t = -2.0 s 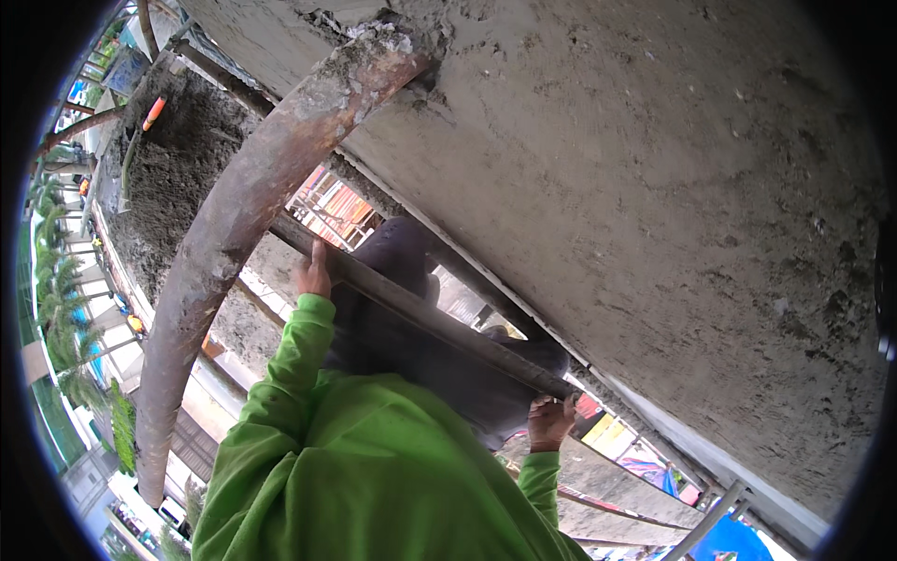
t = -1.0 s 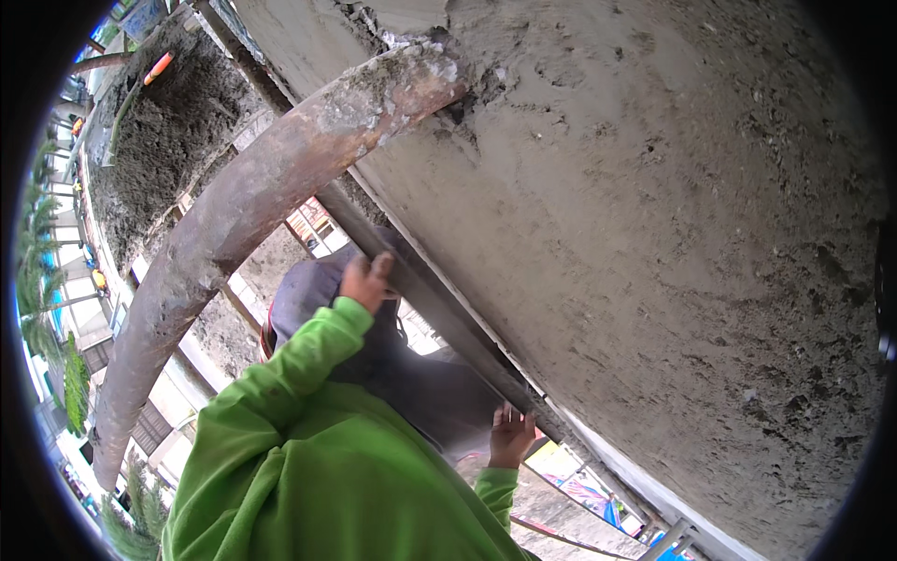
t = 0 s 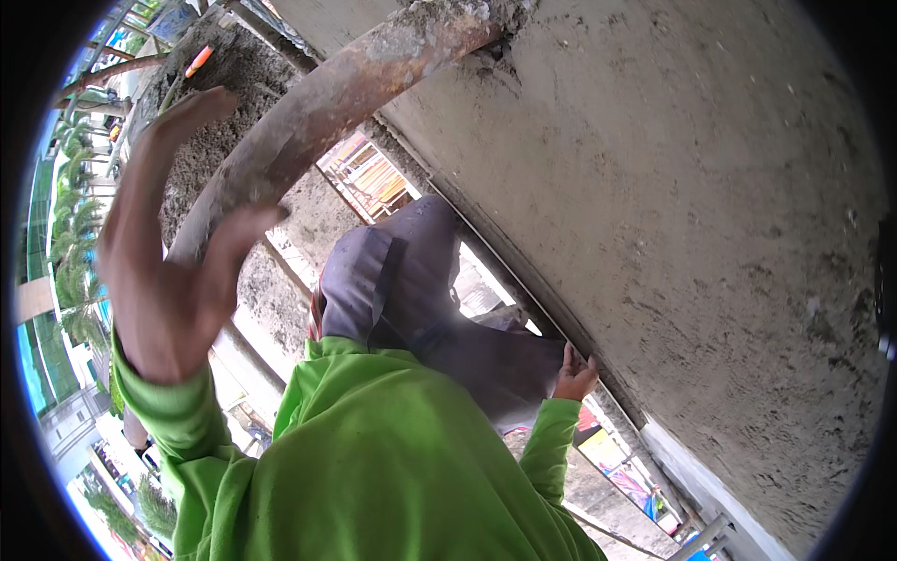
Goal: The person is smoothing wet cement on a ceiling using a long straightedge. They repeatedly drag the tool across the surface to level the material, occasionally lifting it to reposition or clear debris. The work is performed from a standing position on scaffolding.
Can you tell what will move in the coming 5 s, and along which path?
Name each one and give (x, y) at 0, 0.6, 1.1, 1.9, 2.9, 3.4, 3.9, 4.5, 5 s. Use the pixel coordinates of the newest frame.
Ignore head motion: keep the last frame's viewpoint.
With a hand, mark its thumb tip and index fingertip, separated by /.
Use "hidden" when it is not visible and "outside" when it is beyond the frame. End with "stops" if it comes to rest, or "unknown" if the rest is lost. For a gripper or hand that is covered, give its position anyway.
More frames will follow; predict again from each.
long metal straightedge: (533, 292) (533, 296) (546, 313) (563, 361) (570, 344) (527, 293) (497, 259) (503, 261) (511, 259)
left hand: (294, 213)/(218, 96) (275, 215)/(241, 128) (271, 208)/(234, 124) (251, 175)/(216, 104) (428, 326)/(402, 256) (470, 224)/(463, 223) (460, 220)/(451, 216) (466, 217)/(459, 215) (484, 223)/(471, 222)
right hand: (596, 358)/(584, 347) (577, 369)/(585, 361) (595, 371)/(605, 366) (598, 425)/(599, 415) (624, 408)/(623, 400) (569, 349)/(586, 352) (539, 311)/(541, 310) (536, 305)/(549, 307) (562, 330)/(569, 329)

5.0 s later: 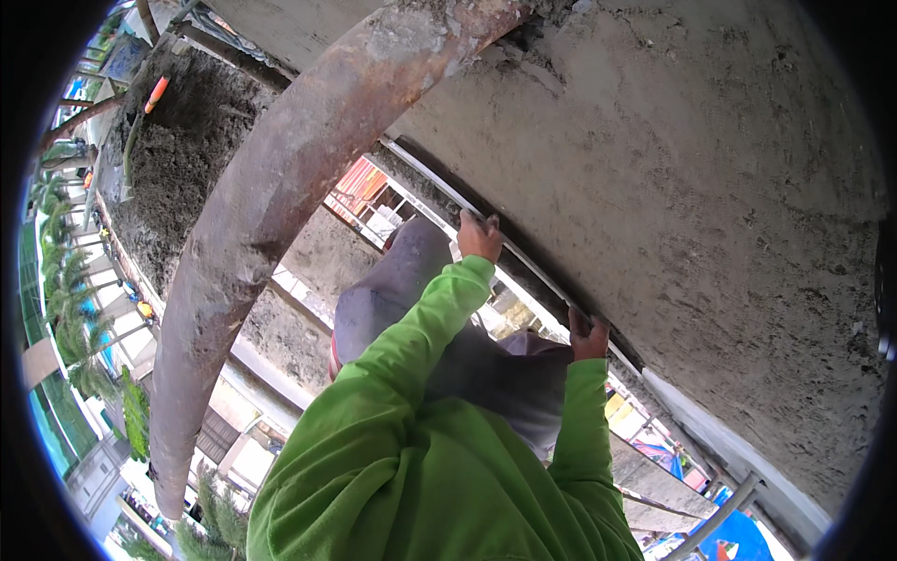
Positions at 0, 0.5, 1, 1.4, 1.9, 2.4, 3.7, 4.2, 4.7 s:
long metal straightedge: (521, 252) (538, 277) (499, 245) (493, 240) (497, 247) (521, 261) (532, 278) stops
left hand: (492, 219)/(478, 219) (502, 239)/(488, 238) (466, 217)/(461, 220) (458, 209)/(453, 209) (479, 222)/(467, 215) (509, 245)/(502, 241) (477, 226)/(469, 222) (480, 230)/(471, 223) (486, 232)/(481, 234)
right hand: (577, 317)/(585, 316) (583, 339)/(591, 335) (532, 287)/(534, 286) (519, 270)/(529, 266) (527, 283)/(545, 282) (564, 312)/(573, 307) (572, 326)/(591, 327) stops

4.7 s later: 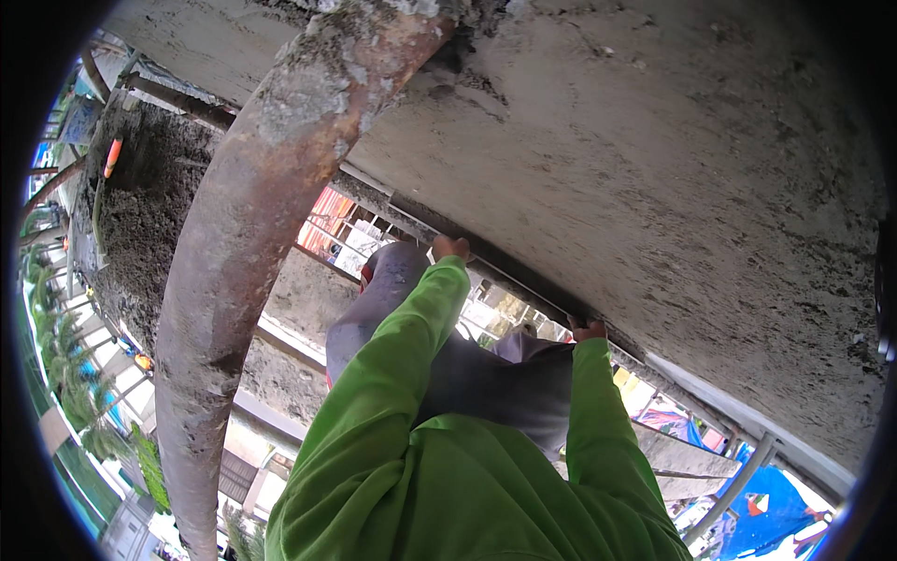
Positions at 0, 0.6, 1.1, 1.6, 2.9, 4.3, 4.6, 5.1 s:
long metal straightedge: (516, 275) (502, 262) (487, 250) (518, 282) (516, 284) (508, 265) (495, 255) (548, 299)
left hand: (461, 239)/(456, 241) (444, 230)/(434, 232) (435, 218)/(424, 217) (459, 244)/(454, 241) (455, 243)/(448, 240) (443, 228)/(433, 230) (439, 221)/(425, 223) (489, 266)/(483, 261)
right hand: (571, 317)/(583, 316) (569, 315)/(587, 311) (573, 317)/(585, 313) (591, 331)/(604, 331) (593, 332)/(602, 329) (577, 315)/(584, 312) (576, 315)/(580, 310) (617, 345)/(620, 337)

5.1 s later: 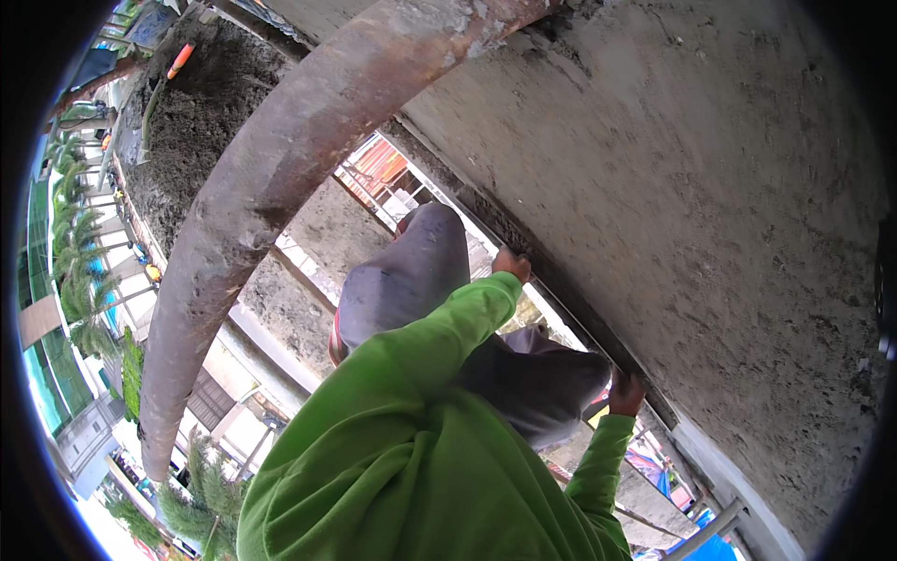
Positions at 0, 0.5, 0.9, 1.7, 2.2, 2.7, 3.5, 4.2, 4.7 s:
long metal straightedge: (570, 304) (567, 290) (551, 269) (610, 352) (619, 350) (597, 324) (536, 241) (572, 301) (547, 274)
left hand: (523, 256)/(518, 249) (526, 245)/(518, 245) (500, 212)/(493, 209) (563, 303)/(560, 304) (576, 303)/(571, 305) (550, 269)/(545, 277) (470, 172)/(468, 171) (522, 250)/(519, 242) (504, 220)/(500, 220)
right hand: (622, 369)/(627, 363) (611, 358)/(617, 356) (601, 340)/(611, 339) (654, 414)/(656, 407) (667, 415)/(669, 414) (640, 397)/(657, 399) (597, 329)/(618, 335) (622, 374)/(627, 368) (606, 349)/(611, 342)

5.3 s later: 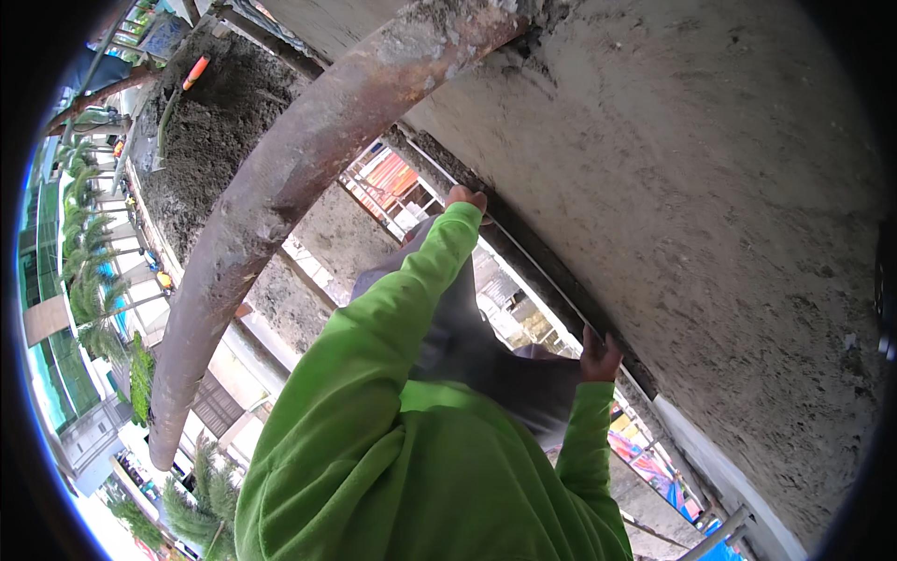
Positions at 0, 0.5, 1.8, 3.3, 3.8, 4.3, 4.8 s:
long metal straightedge: (533, 252) (461, 167) (590, 266) (206, 112) (164, 100) (159, 110) (206, 177)
left hand: (477, 197)/(471, 201) (373, 97)/(370, 99) (519, 161)/(510, 155) (256, 234)/(242, 235) (294, 270)/(265, 265) (291, 270)/(263, 263) (287, 265)/(262, 259)
right hand: (599, 335)/(612, 331) (542, 253)/(532, 241) (671, 379)/(667, 366) (288, 185)/(294, 181) (198, 121)/(192, 97) (194, 124)/(184, 105) (327, 252)/(322, 220)

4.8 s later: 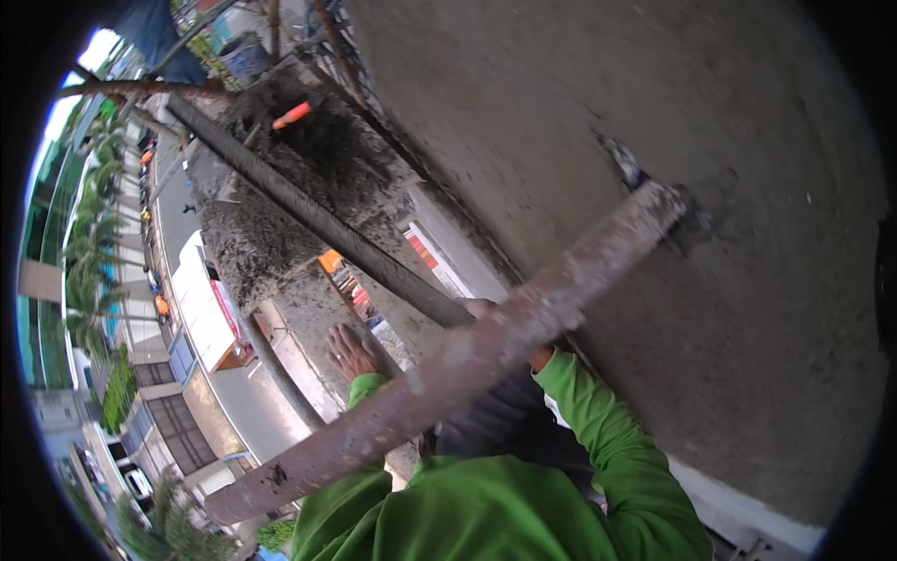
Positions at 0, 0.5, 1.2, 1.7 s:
long metal straightedge: (336, 236) (490, 382) (548, 417) (545, 411)
left hand: (366, 338)/(341, 327) (386, 322)/(408, 305) (493, 336)/(498, 343) (501, 334)/(505, 341)
right hand: (459, 337)/(449, 308) (581, 451)/(586, 453) (601, 477)/(607, 486) (603, 473)/(609, 482)

